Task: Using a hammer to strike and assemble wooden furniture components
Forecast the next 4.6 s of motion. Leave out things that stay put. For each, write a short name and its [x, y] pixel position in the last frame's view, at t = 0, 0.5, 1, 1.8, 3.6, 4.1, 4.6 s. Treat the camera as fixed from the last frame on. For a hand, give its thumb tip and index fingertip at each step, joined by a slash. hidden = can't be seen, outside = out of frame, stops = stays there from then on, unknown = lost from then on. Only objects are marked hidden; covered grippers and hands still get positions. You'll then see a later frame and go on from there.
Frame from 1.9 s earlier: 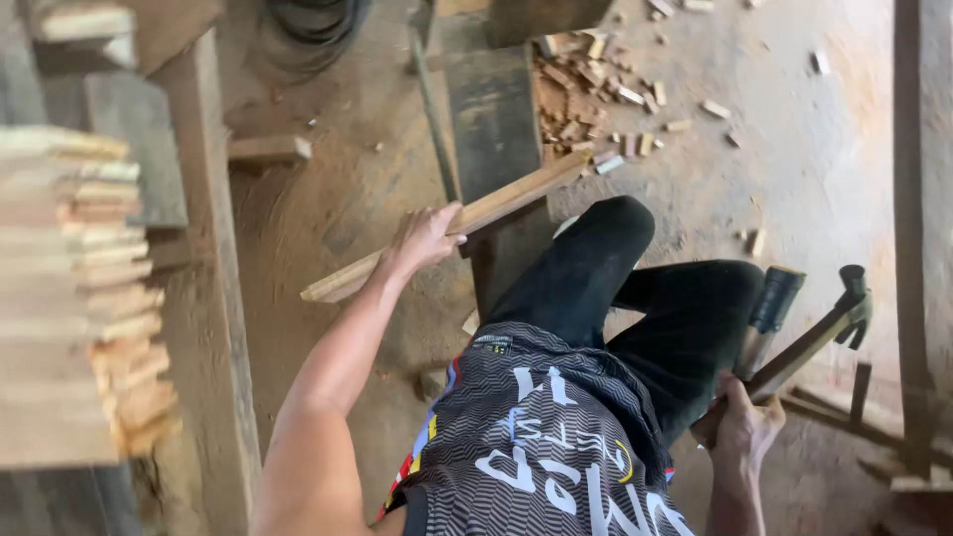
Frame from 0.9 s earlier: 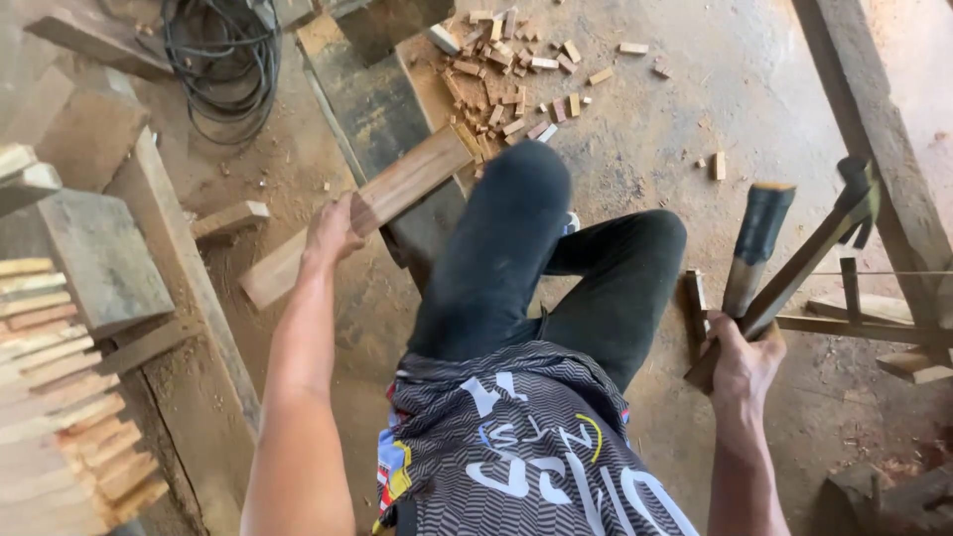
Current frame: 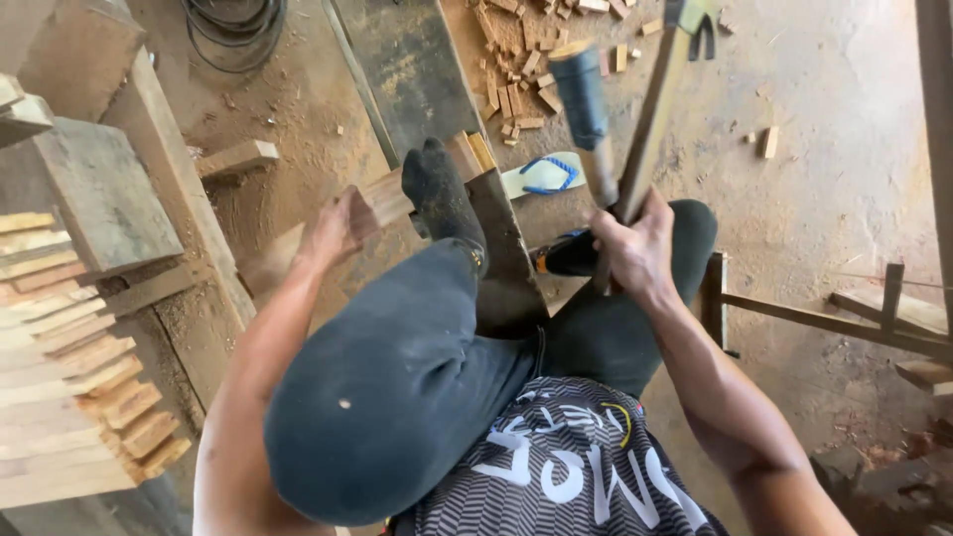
claw hammer: [651, 127] [557, 120] [582, 103] [659, 199] [548, 164] [545, 177] [543, 177]
chisel with black-taped handle: [590, 127] [498, 140] [463, 101] [471, 46] [473, 116] [454, 121] [469, 130]
left hand: [358, 243]/[352, 188] [352, 239]/[351, 183] [471, 76]/[489, 77] [497, 22]/[446, 4] [489, 124]/[489, 128] [445, 123]/[446, 119] [519, 125]/[503, 111]
right hand: [588, 210]/[610, 207] [511, 210]/[536, 189] [536, 170]/[569, 165] [611, 270]/[621, 278] [567, 253]/[605, 246] [571, 278]/[604, 270] [569, 265]/[607, 264]

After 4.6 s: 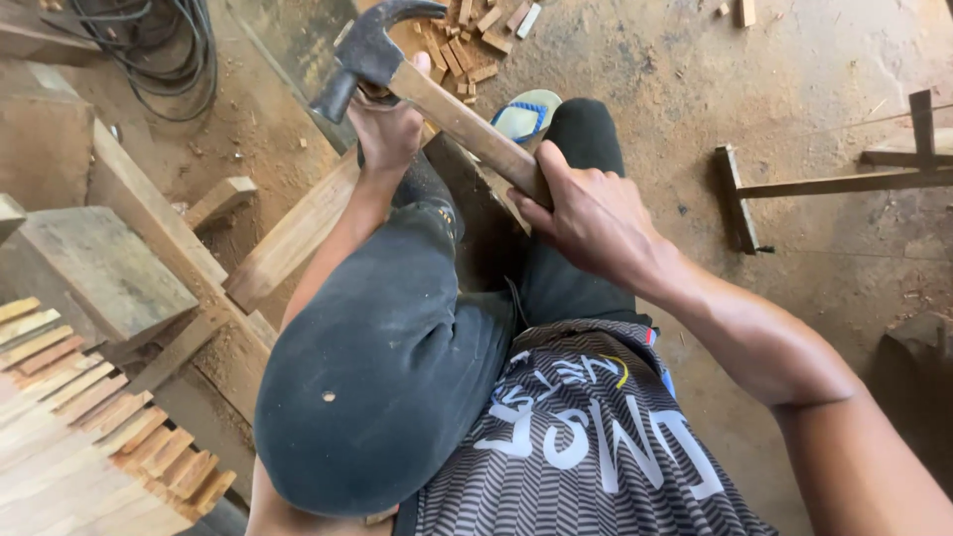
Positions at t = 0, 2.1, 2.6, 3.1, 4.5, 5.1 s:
claw hammer: [451, 115] [498, 107] [470, 126] [478, 132] [469, 127] [484, 102]
chisel with black-taped handle: [378, 97] [381, 74] [392, 102] [398, 106] [381, 99] [382, 76]
left hand: [430, 74]/[405, 65] [418, 67]/[376, 54] [403, 95]/[407, 117] [417, 103]/[410, 116] [400, 103]/[406, 120] [402, 60]/[386, 62]
right hand: [512, 200]/[554, 187] [533, 191]/[576, 191] [516, 201]/[564, 195] [526, 203]/[574, 202] [516, 203]/[553, 193] [516, 185]/[555, 180]

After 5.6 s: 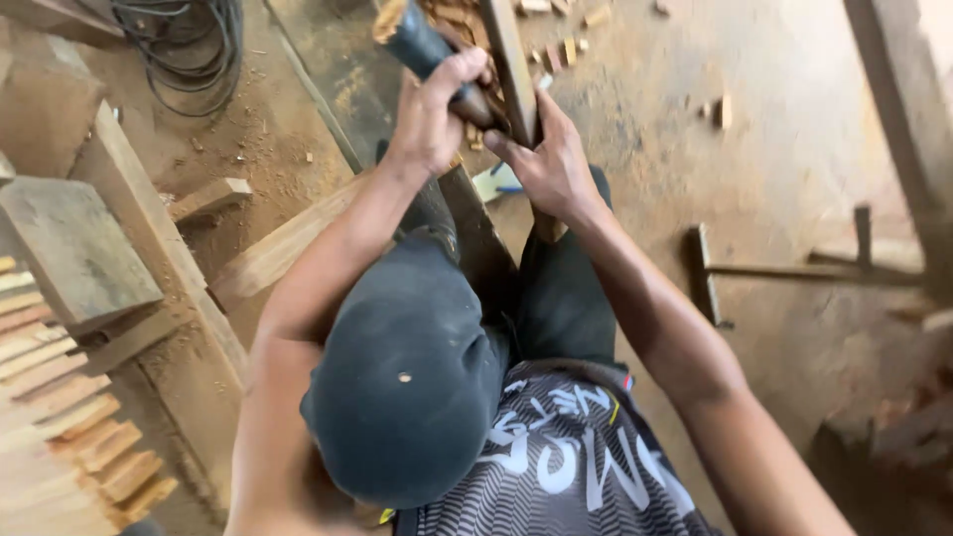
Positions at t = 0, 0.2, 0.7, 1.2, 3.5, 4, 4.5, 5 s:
claw hammer: [514, 82] [481, 91] [522, 101] [504, 109] [606, 226] [567, 188] [511, 141] [482, 125]
chisel with black-taped handle: [442, 71] [426, 89] [476, 110] [453, 117] hidden hidden [409, 98] [393, 101]
left hand: [480, 68]/[467, 59] [427, 106]/[417, 78] [330, 239]/[323, 211] [361, 185]/[339, 143] unknown
right hand: [491, 141]/[504, 116] [464, 146]/[480, 134] [497, 157]/[510, 163] [484, 170]/[498, 172] [577, 265]/[592, 277] [543, 247]/[568, 250] [517, 218]/[562, 197] [527, 223]/[574, 177]

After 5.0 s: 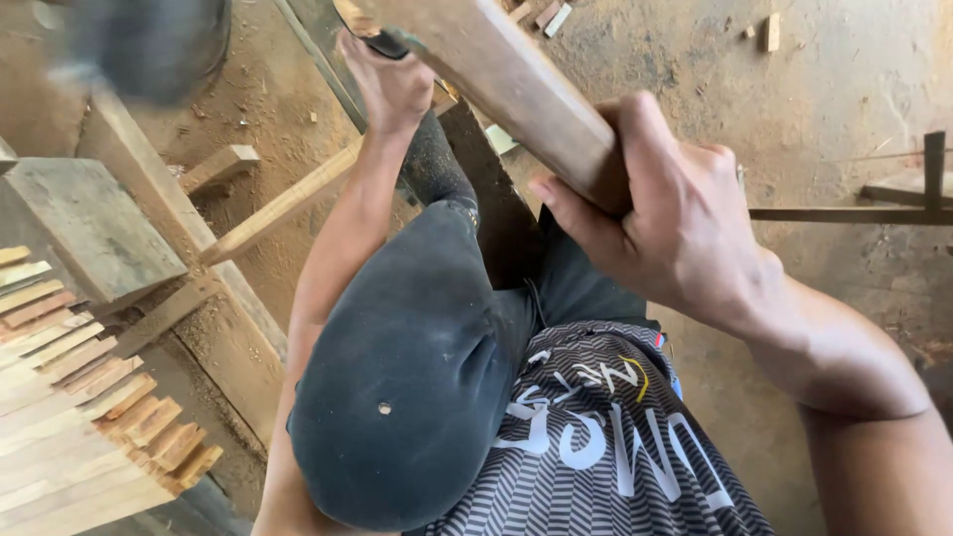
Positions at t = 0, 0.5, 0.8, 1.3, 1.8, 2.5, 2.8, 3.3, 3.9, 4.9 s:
claw hammer: [484, 67] [467, 57] [458, 41] [443, 55] [443, 55] [490, 36] [522, 40] [513, 43] [483, 61] [491, 28]
chisel with black-taped handle: [381, 42] [383, 40] [382, 37] [382, 43] [382, 50] [397, 10] [411, 5] [408, 14] [405, 40] [409, 34]
left hand: [398, 58]/[399, 63] [406, 46]/[402, 67] [407, 58]/[398, 73] [428, 56]/[409, 80] [443, 36]/[414, 47] outside/[425, 20] [443, 8]/[429, 37] [434, 17]/[433, 23] [431, 39]/[430, 46] [408, 39]/[439, 18]
right hand: [544, 187]/[599, 126] [527, 156]/[590, 147] [523, 149]/[573, 115] [526, 173]/[593, 140] [525, 165]/[596, 146] [539, 140]/[600, 129] [553, 138]/[614, 129] [545, 134]/[604, 126] [529, 143]/[587, 137] [471, 94]/[483, 89]

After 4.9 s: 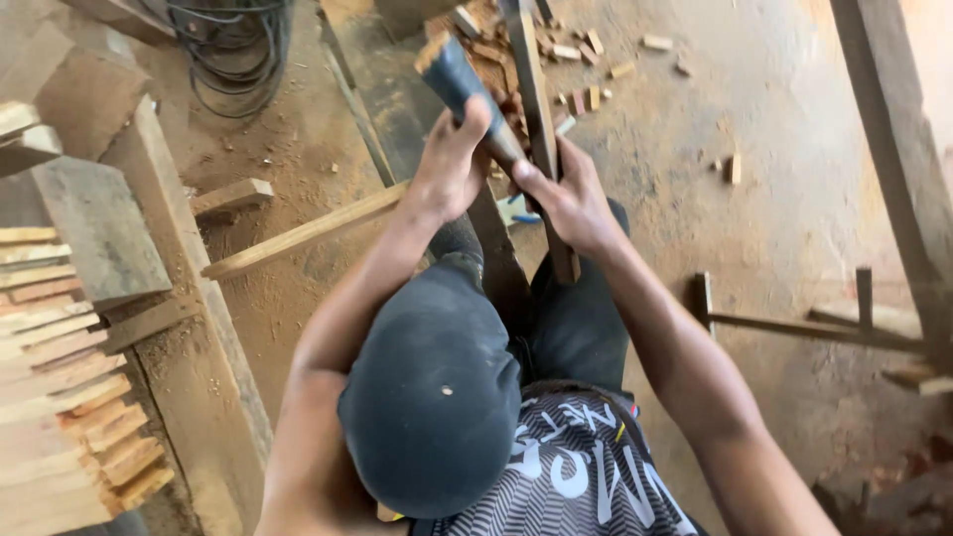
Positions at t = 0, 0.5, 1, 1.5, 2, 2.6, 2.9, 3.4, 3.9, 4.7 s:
wooden plank: [343, 219] [345, 220] [157, 88] [357, 184] [358, 216] [362, 224] [370, 217] stops
claw hammer: [538, 119] [593, 126] [639, 152] [641, 166] [618, 166] [595, 165] [559, 143] [627, 162] [622, 206] [536, 174]
chisel with black-taped handle: [476, 112] [540, 122] [597, 136] [604, 150] [582, 146] [558, 147] [511, 131] [477, 98] [487, 108] [459, 155]
left hand: [484, 114]/[499, 105] [297, 191]/[331, 212] [216, 81]/[145, 86] [403, 206]/[357, 150] [389, 234]/[365, 184] [389, 242]/[366, 191] [449, 162]/[454, 133] [514, 104]/[504, 104] [517, 110]/[500, 127] [482, 159]/[483, 147]
right hand: [515, 162]/[522, 161] [538, 177]/[557, 172] [593, 195]/[603, 200] [597, 206]/[607, 213] [579, 200]/[587, 209] [562, 204]/[571, 208] [529, 195]/[542, 193] [596, 201]/[609, 206] [593, 237]/[607, 249] [556, 239]/[592, 238]

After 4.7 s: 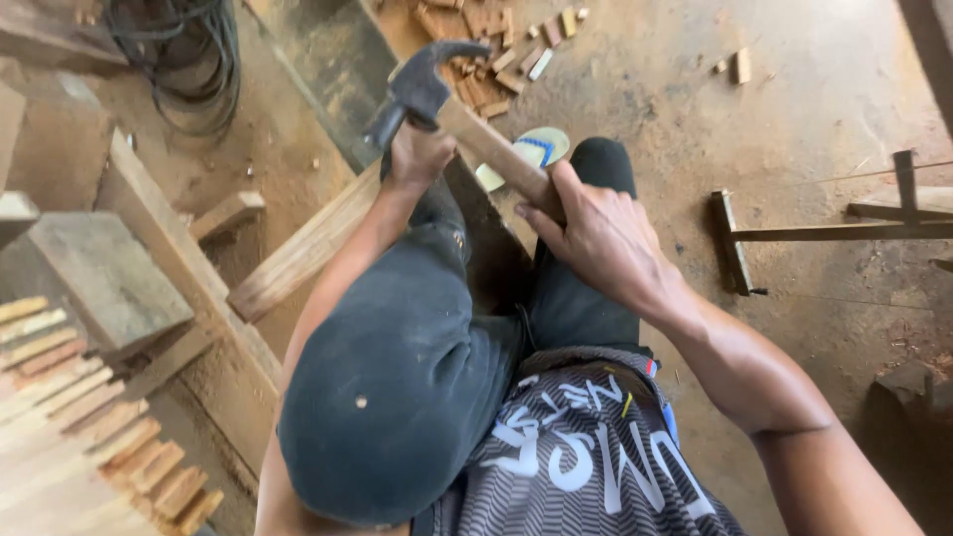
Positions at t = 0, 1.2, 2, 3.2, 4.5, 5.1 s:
claw hammer: [484, 141] [497, 118] [483, 133] [494, 122] [490, 115] [522, 111]
chisel with black-taped handle: [421, 122] [430, 100] [421, 117] [412, 99] [404, 96] [425, 77]
left hand: [446, 122]/[445, 107] [455, 102]/[447, 121] [431, 106]/[430, 111] [432, 109]/[422, 123] [417, 102]/[419, 106] [450, 72]/[449, 88]
right hand: [521, 211]/[562, 201] [524, 195]/[564, 186] [523, 205]/[561, 189] [529, 190]/[576, 188] [523, 183]/[568, 177] [542, 178]/[586, 177]

